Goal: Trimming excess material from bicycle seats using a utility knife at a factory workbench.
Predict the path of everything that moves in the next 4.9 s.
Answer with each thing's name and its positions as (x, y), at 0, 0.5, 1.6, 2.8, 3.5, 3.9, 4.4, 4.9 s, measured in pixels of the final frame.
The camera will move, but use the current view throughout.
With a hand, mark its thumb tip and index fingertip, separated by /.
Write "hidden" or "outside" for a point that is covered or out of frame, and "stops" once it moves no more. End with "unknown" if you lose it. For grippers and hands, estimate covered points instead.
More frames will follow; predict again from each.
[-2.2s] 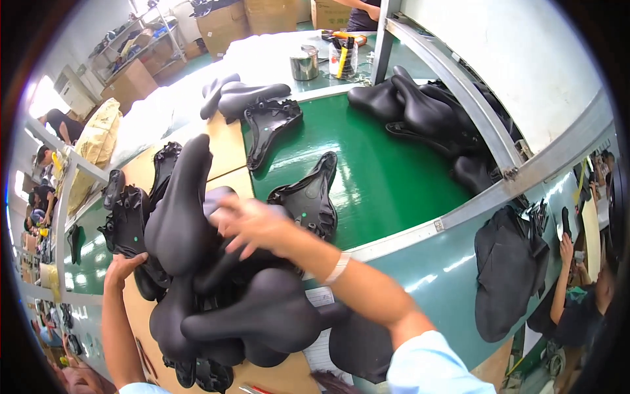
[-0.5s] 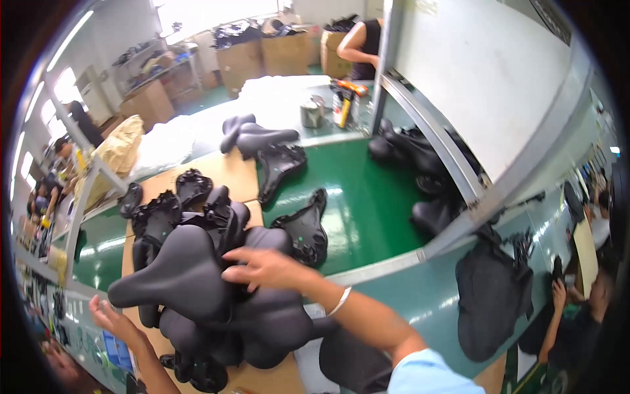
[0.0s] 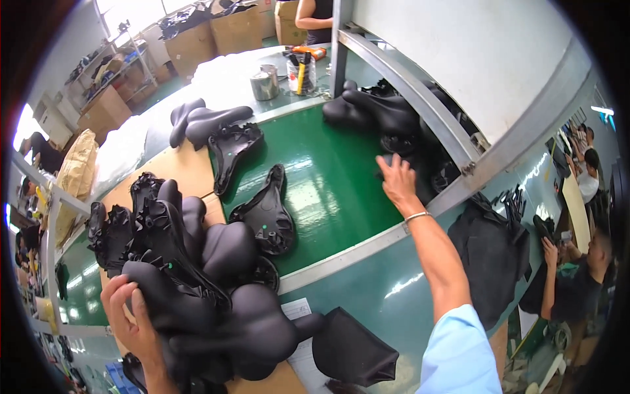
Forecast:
black bicycle seat: (413, 172) (325, 275) stops
black bicycle seat: (266, 217) (264, 205) (257, 194) hidden hidden hidden hidden hidden
black bicycle seat: hidden hidden (372, 167) (300, 175) (300, 175) (300, 175) hidden hidden
black bicycle seat: hidden hidden hidden (386, 157) (379, 136) (331, 168) (271, 210) (183, 262)
black bicycle seat: hidden hidden hidden (263, 198) (263, 198) (273, 212) (229, 260) (181, 300)
black bicycle seat: hidden hidden hidden (192, 248) (139, 313) (139, 313) (139, 313) hidden
left hand: (136, 289)/(131, 281) (314, 218)/(299, 189) (375, 134)/(360, 139) (88, 292)/(91, 293) (281, 141)/(246, 144) (273, 196)/(260, 185) (219, 246)/(213, 220) (129, 348)/(122, 342)
right hand: (385, 177)/(378, 160) (462, 207)/(469, 193) (476, 186)/(485, 175) (232, 352)/(237, 296) (400, 150)/(402, 160) (356, 177)/(350, 178) (308, 214)/(299, 218) (205, 270)/(237, 248)

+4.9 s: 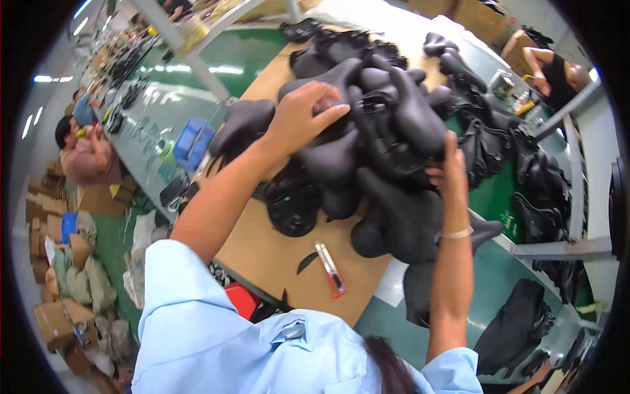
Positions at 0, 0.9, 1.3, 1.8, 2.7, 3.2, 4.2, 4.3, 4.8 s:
red utility knife: (331, 270) (300, 266) (302, 269) (311, 280) (254, 280) (222, 259) (229, 291) (227, 294) (223, 284)
black bicycle seat: (241, 126) (241, 126) (241, 126) (194, 146) (229, 235) (225, 235) (210, 241) (210, 244) (225, 243)
black bicycle seat: (417, 116) (311, 102) (311, 102) (311, 102) (311, 102) hidden hidden hidden hidden
black bicycle seat: (382, 133) (297, 113) (297, 113) hidden hidden hidden hidden hidden hidden
left hand: (344, 109)/(333, 101) (243, 253)/(246, 246) (226, 206)/(215, 197) (184, 142)/(168, 133) (249, 250)/(240, 249) (235, 253)/(230, 252) (215, 248)/(215, 246) (211, 238)/(212, 238) (223, 263)/(225, 259)
right hand: (444, 135)/(446, 147) (313, 279)/(329, 271) (320, 280)/(331, 276) (327, 279)/(333, 284) (260, 285)/(273, 282) (250, 276)/(242, 257) (250, 311)/(252, 294) (249, 311)/(250, 296) (249, 302)/(241, 288)

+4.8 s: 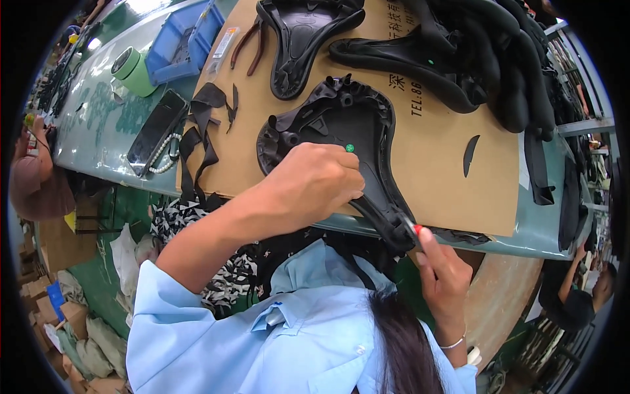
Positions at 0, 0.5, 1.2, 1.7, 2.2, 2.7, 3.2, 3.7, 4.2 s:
red utility knife: (414, 230) (442, 236) (393, 236) (420, 181) (449, 120) (445, 208) (441, 215) (448, 209) (440, 207)
black bicycle seat: (343, 153) (347, 152) (366, 143) (361, 150) (356, 167) (363, 176) (364, 178) (380, 158) (415, 140)
left hand: (353, 197)/(355, 187) (364, 183)/(358, 177) (414, 142)/(407, 140) (371, 71)/(372, 64) (404, 188)/(381, 188) (415, 200)/(398, 211) (403, 199)/(387, 211) (418, 175)/(406, 176) (459, 67)/(457, 83)
right hand: (423, 253)/(424, 227) (451, 248)/(431, 219) (407, 229)/(405, 193) (406, 194)/(410, 172) (443, 141)/(440, 122) (451, 237)/(449, 199) (451, 247)/(456, 203) (456, 238)/(458, 200) (433, 220)/(448, 189)

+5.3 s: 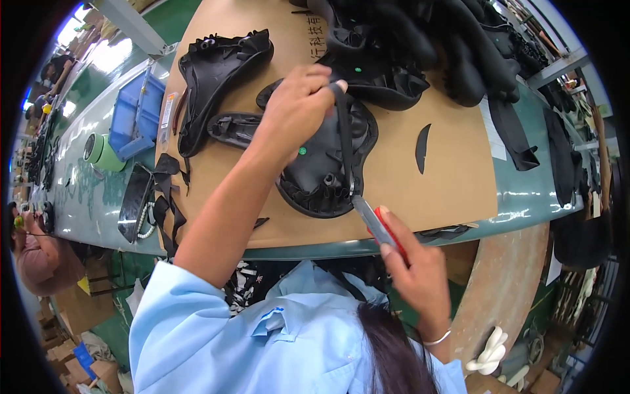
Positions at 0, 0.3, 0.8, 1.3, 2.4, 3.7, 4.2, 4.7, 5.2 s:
red utility knife: (379, 227) (396, 192) (409, 182) (376, 221) (479, 174) (335, 170) (321, 165) (357, 250) (354, 236)
black bicycle seat: (315, 150) (300, 157) (310, 226) (276, 216) (170, 0) hidden hidden hidden hidden
black bicycle seat: (217, 79) (217, 79) (217, 79) (217, 79) (217, 79) (260, 166) (254, 169) (231, 172) (255, 178)
black strip of seat cover material: (345, 133) (312, 144) (324, 238) (240, 130) (319, 173) stops
left hand: (338, 83)/(330, 101) (290, 117)/(280, 130) (318, 233)/(317, 221) (211, 52)/(212, 85) (196, 12)/(196, 19) (300, 166)/(293, 170) (297, 178)/(288, 179) (262, 159)/(257, 159) (286, 212)/(287, 202)
right hand: (392, 247)/(391, 209) (422, 208)/(398, 178) (421, 193)/(396, 167) (392, 250)/(384, 197) (460, 172)/(479, 151) (355, 190)/(348, 147) (351, 191)/(331, 149) (378, 273)/(367, 235) (372, 254)/(362, 221)

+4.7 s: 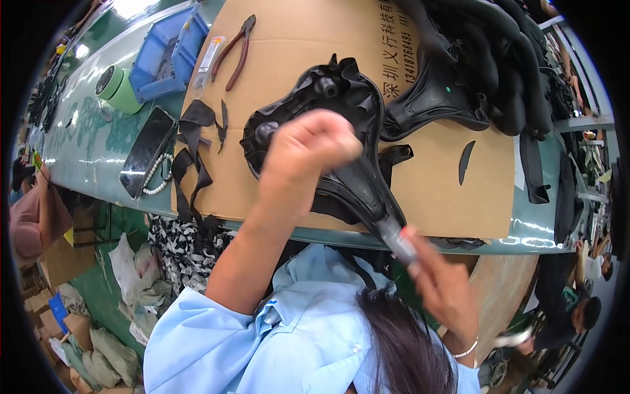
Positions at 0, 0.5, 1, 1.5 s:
red utility knife: (400, 244) (403, 231) (431, 237) (396, 249)
black bicycle seat: (330, 138) (334, 150) (335, 151) (339, 183)
left hand: (349, 133)/(341, 131) (344, 194)/(345, 182) (347, 177)/(346, 172) (389, 187)/(384, 180)
right hand: (414, 270)/(414, 232) (415, 251)/(418, 219) (446, 251)/(414, 220) (405, 250)/(405, 211)

